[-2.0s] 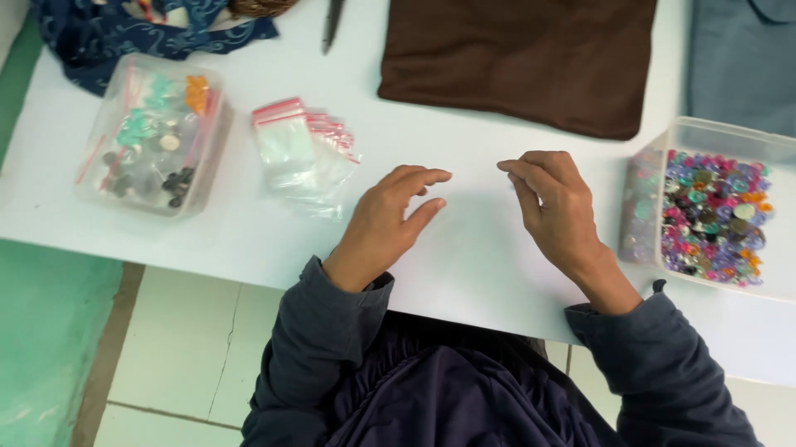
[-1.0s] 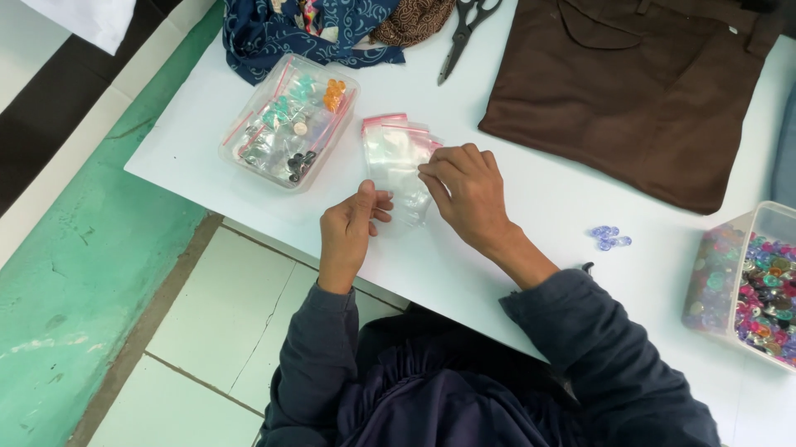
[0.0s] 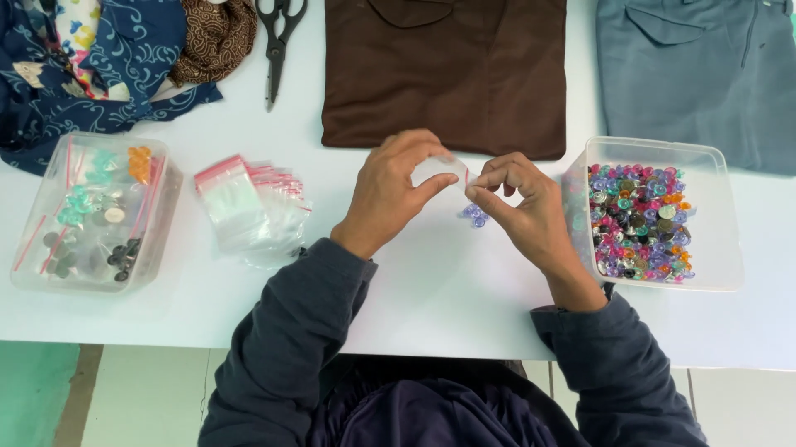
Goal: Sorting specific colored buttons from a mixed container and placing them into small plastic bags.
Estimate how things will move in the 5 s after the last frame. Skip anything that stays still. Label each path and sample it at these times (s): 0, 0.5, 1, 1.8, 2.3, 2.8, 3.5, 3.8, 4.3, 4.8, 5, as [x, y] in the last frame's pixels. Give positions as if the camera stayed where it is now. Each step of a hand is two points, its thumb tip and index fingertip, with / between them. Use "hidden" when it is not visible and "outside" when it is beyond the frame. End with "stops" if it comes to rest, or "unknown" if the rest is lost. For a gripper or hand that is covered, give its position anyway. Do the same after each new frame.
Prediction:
small clear zip bag with red seal: [453, 171] [481, 153] [447, 169] [439, 186] [476, 204] [457, 192] [447, 183] [450, 187] [419, 157] [438, 168] [359, 137]
translucent purple button: hidden hidden hidden hidden hidden hidden [487, 201] [481, 178] [437, 161] [382, 139] [356, 129]
left hand: [455, 177]/[449, 159] [467, 195]/[461, 187] [455, 204]/[448, 210] [456, 211]/[446, 220] [470, 214]/[486, 172] [465, 209]/[465, 167] [465, 203]/[450, 158] [471, 207]/[456, 163] [451, 174]/[425, 141] [467, 193]/[446, 145] [392, 150]/[335, 119]
right hand: [469, 191]/[474, 187] [461, 198]/[467, 197] [463, 201]/[468, 205] [477, 190]/[464, 213] [489, 198]/[469, 215] [489, 186]/[467, 180] [493, 200]/[493, 195] [483, 181]/[485, 169] [510, 174]/[498, 164] [506, 203]/[501, 203] [507, 202]/[499, 205]

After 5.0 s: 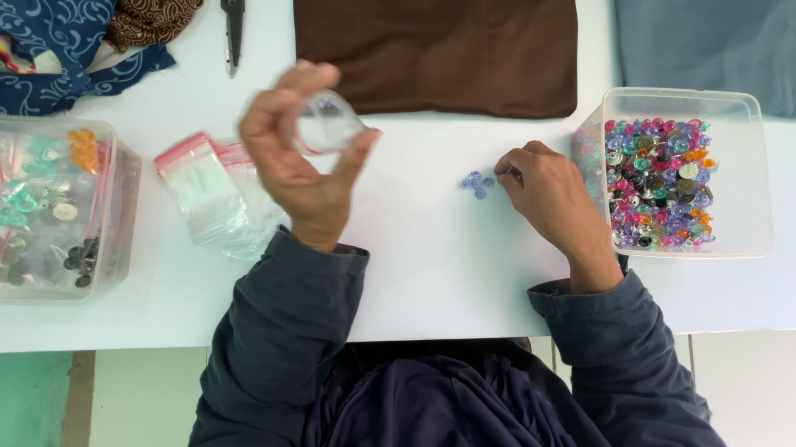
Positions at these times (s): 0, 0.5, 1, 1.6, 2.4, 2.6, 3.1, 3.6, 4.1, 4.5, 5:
small clear zip bag with red seal: [326, 123] [448, 176] [417, 152] [441, 171] [419, 156] [453, 187] [442, 183] [372, 125] [422, 151] [447, 176] [415, 151]
translucent purple button: [499, 178] [464, 172] hidden hidden hidden hidden hidden hidden hidden hidden hidden
translucent purple button: [488, 183] [485, 183] [483, 183] [479, 164] hidden hidden hidden hidden hidden hidden hidden
translucent purple button: [480, 192] [480, 192] [480, 192] [480, 192] [474, 192] [481, 196] [468, 177] hidden hidden hidden hidden
left hand: [373, 131]/[297, 97] [480, 195]/[460, 143] [455, 173]/[427, 125] [471, 186]/[446, 141] [457, 177]/[419, 131] [476, 207]/[466, 164] [475, 204]/[450, 151] [409, 132]/[356, 97] [458, 171]/[417, 120] [479, 195]/[457, 145] [452, 167]/[411, 119]
right hand: [509, 174]/[501, 177] [472, 172]/[479, 166] [487, 184]/[489, 169] [480, 167]/[485, 153] [477, 195]/[490, 189] [486, 199]/[496, 192] [469, 173]/[471, 153] [479, 168]/[474, 156] [476, 180]/[475, 171] [463, 177]/[465, 163] [486, 163]/[493, 158]

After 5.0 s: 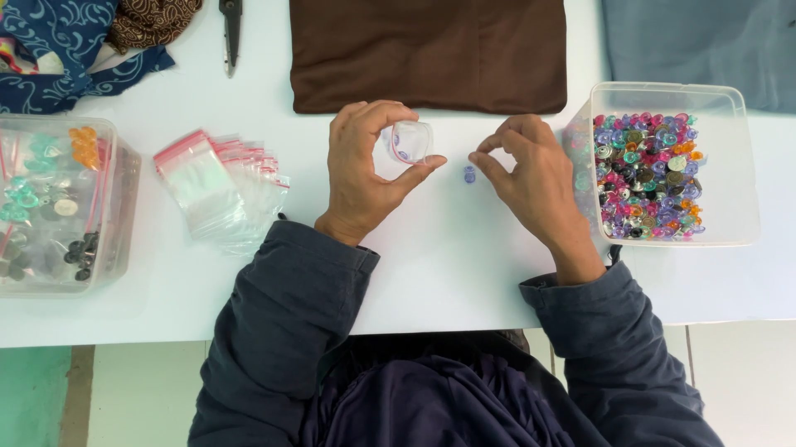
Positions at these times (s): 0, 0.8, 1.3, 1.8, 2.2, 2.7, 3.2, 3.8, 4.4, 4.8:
small clear zip bag with red seal: [408, 143] [440, 167] [428, 165] [425, 160] [425, 158] [463, 127] [464, 132] [454, 115] [434, 140] [430, 115]
translucent purple button: [470, 179] [472, 155] hidden hidden hidden hidden hidden hidden hidden hidden
translucent purple button: [469, 170] [466, 169] [464, 168] [470, 146] hidden hidden hidden hidden hidden hidden
left hand: [444, 159]/[403, 112] [467, 183]/[444, 140] [455, 178]/[437, 134] [454, 177]/[428, 131] [460, 174]/[425, 129] [416, 141]/[373, 75] [348, 102]/[345, 73] [348, 105]/[367, 88] [413, 142]/[417, 117] [420, 146]/[430, 138]
right hand: [478, 157]/[485, 152] [462, 164]/[477, 145] [463, 172]/[457, 153] [471, 153]/[464, 141] [456, 155]/[455, 136] [513, 135]/[507, 139] [504, 128]/[504, 127] [477, 119]/[482, 121] [461, 119]/[464, 123] [475, 120]/[488, 74]

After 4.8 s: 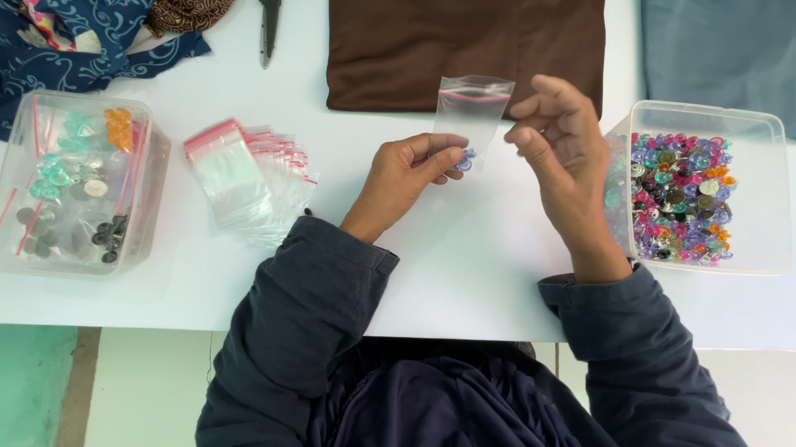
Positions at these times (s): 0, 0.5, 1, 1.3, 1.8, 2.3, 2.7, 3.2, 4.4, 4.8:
small clear zip bag with red seal: [470, 120] [473, 122] [471, 122] [485, 149] [485, 129] [480, 146] [475, 138] [477, 142] [465, 138] [471, 139]
left hand: [459, 152]/[467, 144] [462, 160]/[464, 143] [468, 155]/[469, 152] [472, 157]/[476, 150] [460, 160]/[464, 161] [466, 160]/[472, 161] [468, 144]/[469, 159] [472, 148]/[468, 152] [472, 149]/[465, 151] [477, 160]/[471, 160]
right hand: [521, 129]/[539, 84] [475, 156]/[475, 138] [478, 157]/[486, 131] [480, 161]/[492, 121] [476, 161]/[488, 119] [491, 149]/[510, 99] [481, 151]/[481, 156] [487, 142]/[484, 160] [493, 142]/[482, 143] [491, 145]/[485, 137]

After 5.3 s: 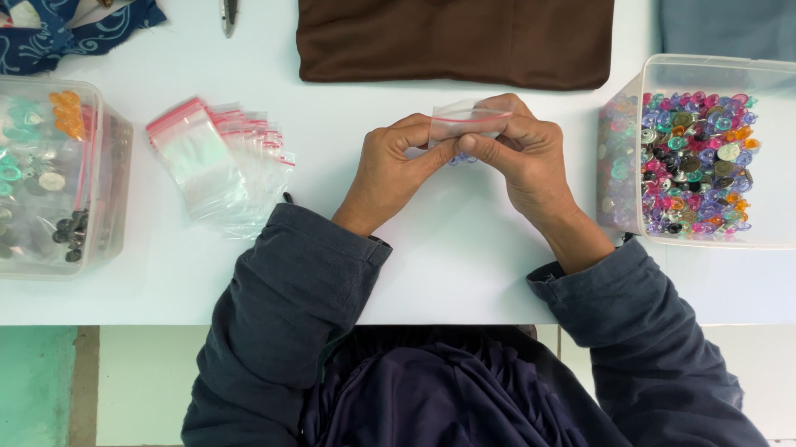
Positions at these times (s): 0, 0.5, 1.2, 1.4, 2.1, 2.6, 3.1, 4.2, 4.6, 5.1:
small clear zip bag with red seal: [468, 129] [477, 143] [458, 115] [449, 106] [467, 129] [461, 124] [463, 126] [460, 140] [456, 136] [459, 128]
left hand: [471, 143]/[466, 150] [483, 158]/[474, 170] [463, 132]/[464, 131] [450, 124]/[456, 120] [473, 146]/[471, 148] [457, 122]/[457, 118] [444, 115]/[447, 113] [470, 146]/[466, 139] [463, 137]/[458, 129] [444, 121]/[444, 109]
right hand: [462, 141]/[461, 127] [465, 139]/[467, 129] [478, 120]/[476, 108] [476, 118]/[478, 108] [498, 107]/[496, 102] [471, 130]/[472, 124] [494, 112]/[495, 107] [468, 136]/[472, 125] [473, 132]/[475, 116] [490, 122]/[492, 108]

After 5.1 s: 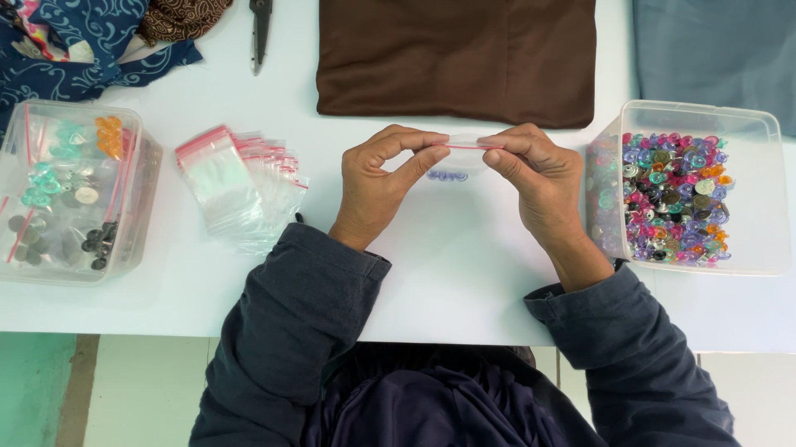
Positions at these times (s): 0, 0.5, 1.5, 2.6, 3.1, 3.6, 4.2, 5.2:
left hand: [445, 150]/[445, 139] [446, 149]/[446, 144] [445, 149]/[446, 150] [458, 158]/[457, 156] [464, 165]/[461, 152] [456, 156]/[456, 158] [450, 150]/[450, 152] [441, 141]/[440, 138]
right hand: [485, 152]/[487, 140] [492, 146]/[492, 138] [491, 146]/[488, 142] [477, 155]/[476, 146] [473, 160]/[466, 161] [474, 158]/[469, 158] [453, 174]/[457, 150] [464, 154]/[452, 174]

